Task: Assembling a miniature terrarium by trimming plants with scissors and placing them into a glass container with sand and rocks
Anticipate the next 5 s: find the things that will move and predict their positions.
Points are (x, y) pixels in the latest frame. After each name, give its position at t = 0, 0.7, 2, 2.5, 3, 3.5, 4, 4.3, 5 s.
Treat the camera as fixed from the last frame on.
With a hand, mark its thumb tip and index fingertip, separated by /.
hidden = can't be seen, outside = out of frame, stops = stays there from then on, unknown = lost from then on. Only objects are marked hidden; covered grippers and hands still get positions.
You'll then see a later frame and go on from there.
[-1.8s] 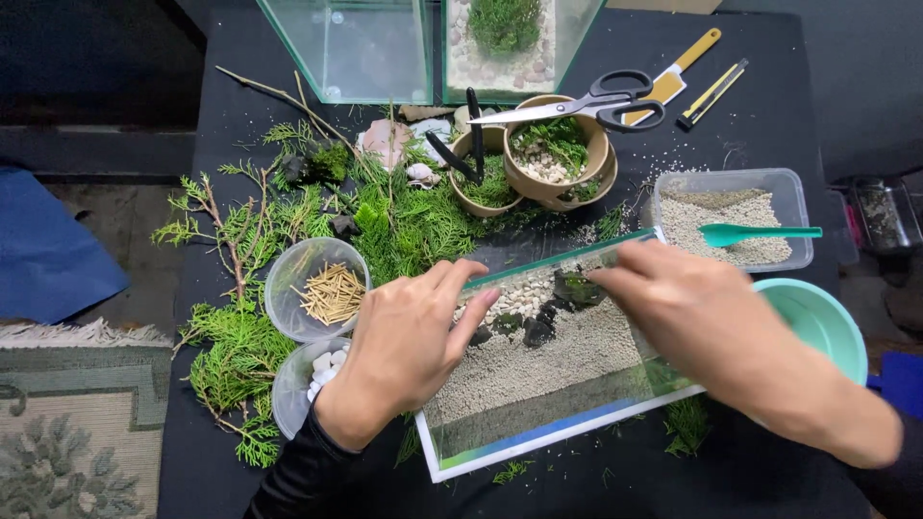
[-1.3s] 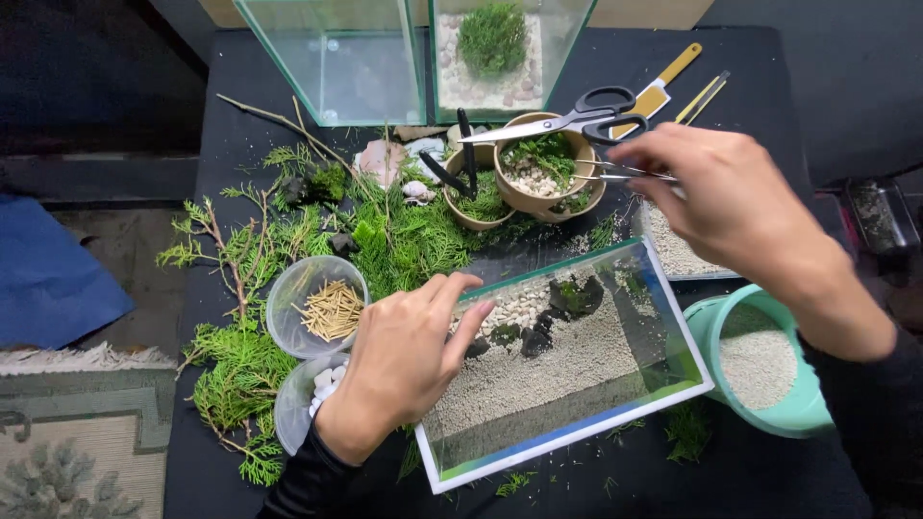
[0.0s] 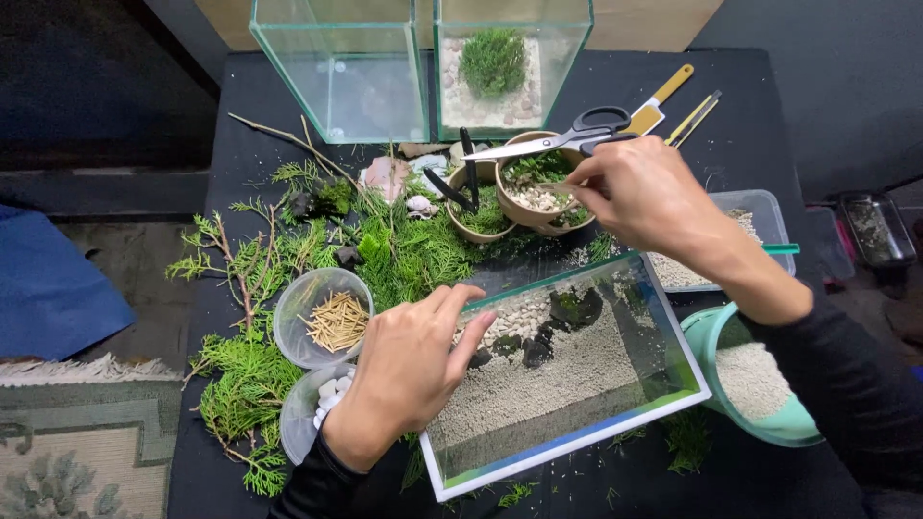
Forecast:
metal tweezers: (568, 187) hidden hidden hidden (613, 227) (578, 193) (575, 191) (607, 213) hidden
right hand: (568, 191)/(566, 184) (612, 320)/(582, 305) (576, 315)/(584, 315) (577, 313)/(579, 308) (652, 246)/(624, 201) (590, 195)/(581, 187) (583, 194)/(578, 186) (619, 225)/(600, 209) (595, 325)/(594, 328)

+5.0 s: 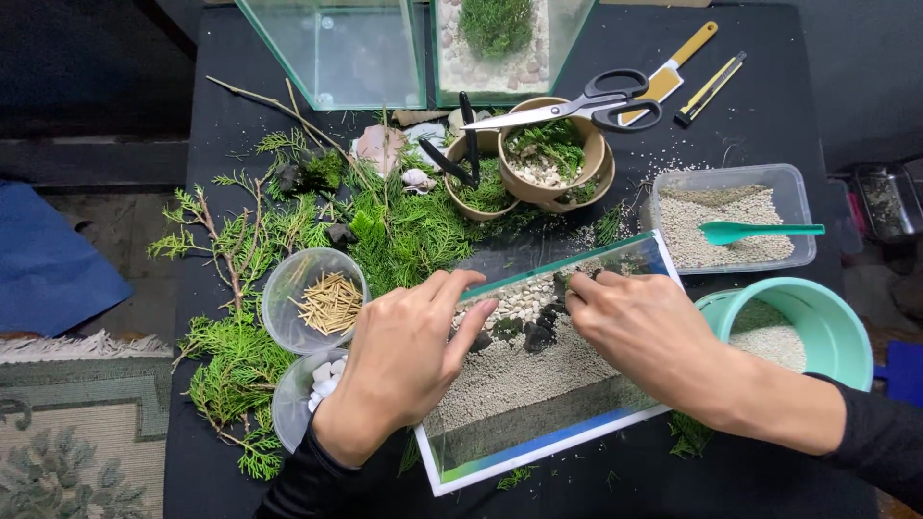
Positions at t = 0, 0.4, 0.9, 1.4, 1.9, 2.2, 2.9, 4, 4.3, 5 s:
right hand: (602, 312)/(601, 315) (595, 310)/(581, 294) (656, 300)/(588, 284) (591, 168)/(584, 145) (569, 157)/(581, 145) (577, 155)/(587, 152) (591, 176)/(587, 160) (605, 294)/(605, 300) (612, 301)/(591, 289) (594, 309)/(587, 298)

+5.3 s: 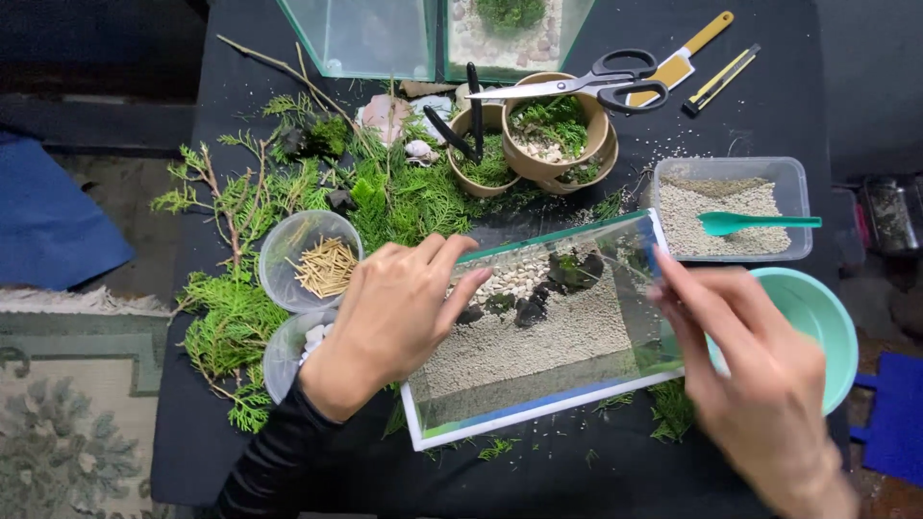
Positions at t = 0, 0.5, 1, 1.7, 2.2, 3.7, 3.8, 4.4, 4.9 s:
metal tweezers: (639, 275) (685, 419) (699, 363) (694, 311) (760, 234) (572, 127) (558, 129) stops
left hand: (487, 278)/(475, 246) (492, 262)/(468, 259) (480, 280)/(446, 290) (485, 314)/(435, 334) (487, 289)/(487, 261) (484, 286)/(468, 286) (482, 288)/(475, 274) (481, 289)/(476, 273) (481, 290)/(479, 265)
right hand: (666, 299)/(660, 253) (655, 394)/(690, 389) (633, 355)/(726, 329) (643, 322)/(724, 267) (749, 250)/(745, 221) (583, 142)/(567, 120) (569, 139)/(560, 123) stops

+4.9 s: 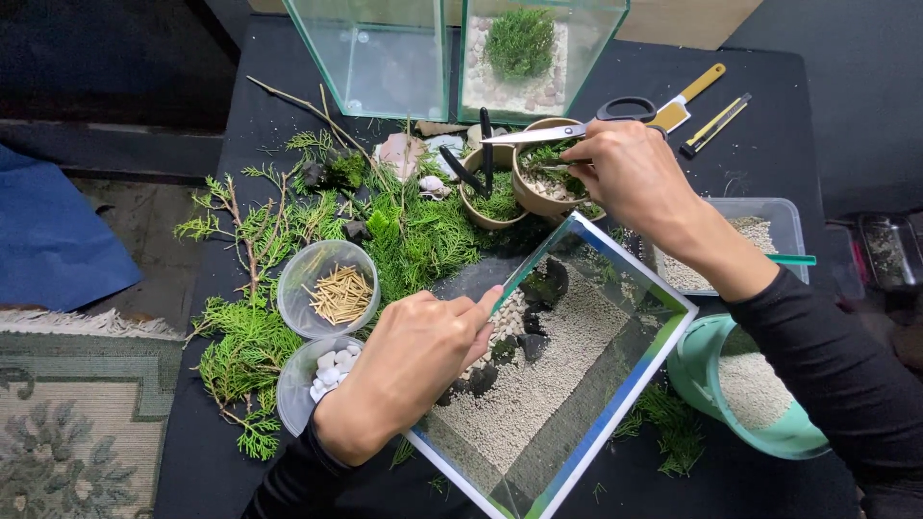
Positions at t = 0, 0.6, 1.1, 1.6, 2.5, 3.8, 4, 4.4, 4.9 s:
metal tweezers: (560, 167) (560, 167) (559, 167) (556, 167) (588, 165) hidden hidden hidden (641, 183)
left hand: (491, 318)/(489, 294) (492, 320)/(494, 292) (496, 315)/(475, 322) (491, 318)/(484, 308) (496, 317)/(473, 320) (498, 316)/(477, 319) (497, 316)/(478, 318) (498, 314)/(474, 321) (488, 326)/(499, 293)
right hand: (571, 173)/(566, 156) (571, 171)/(564, 155) (569, 173)/(563, 158) (566, 176)/(560, 155) (581, 175)/(571, 155) (551, 305)/(565, 314) (556, 307)/(562, 314) (553, 307)/(556, 312) (643, 201)/(619, 172)

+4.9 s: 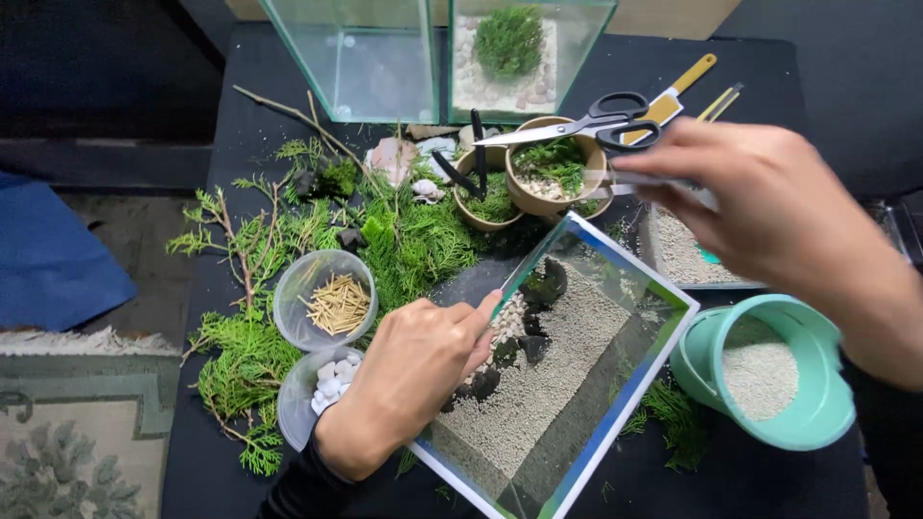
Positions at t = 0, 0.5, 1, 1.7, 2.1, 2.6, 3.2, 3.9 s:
metal tweezers: (635, 182) (557, 161) (569, 160) (602, 150) (606, 145) (567, 162) stops
right hand: (637, 200)/(612, 171) (576, 158)/(555, 152) (586, 159)/(571, 152) (605, 159)/(599, 140) (606, 152)/(607, 127) (572, 168)/(566, 155) stops

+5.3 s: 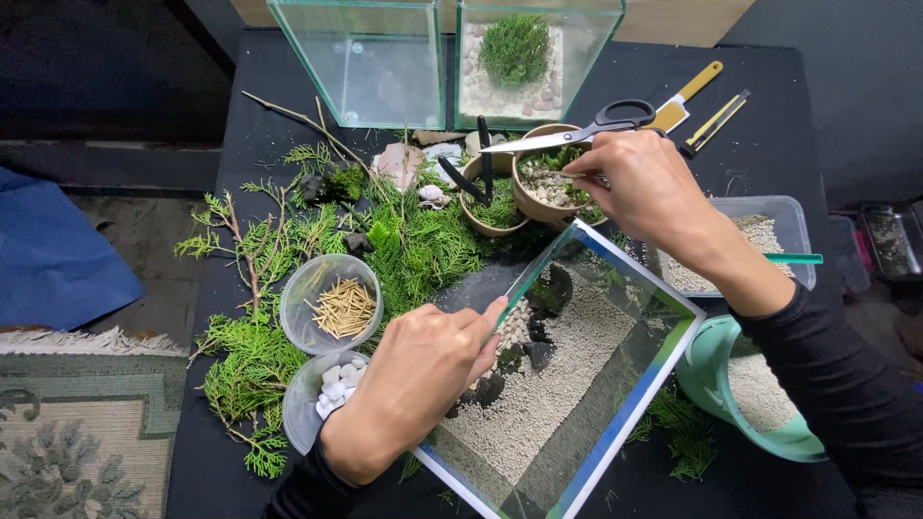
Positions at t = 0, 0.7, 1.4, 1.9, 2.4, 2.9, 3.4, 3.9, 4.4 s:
metal tweezers: (574, 177) (633, 186) hidden hidden (648, 244) (589, 173) (585, 170) (582, 172) (596, 167)
left hand: (495, 342)/(505, 299) (495, 333)/(500, 302) (500, 332)/(496, 307) (500, 332)/(497, 309) (500, 331)/(490, 318) (494, 341)/(503, 302) stops
right hand: (575, 184)/(569, 168) (625, 195)/(610, 178) (570, 308)/(559, 312) (562, 306)/(564, 319) (676, 270)/(622, 234) (594, 176)/(585, 163) (591, 177)/(580, 164) (590, 175)/(578, 166) (608, 174)/(596, 158)

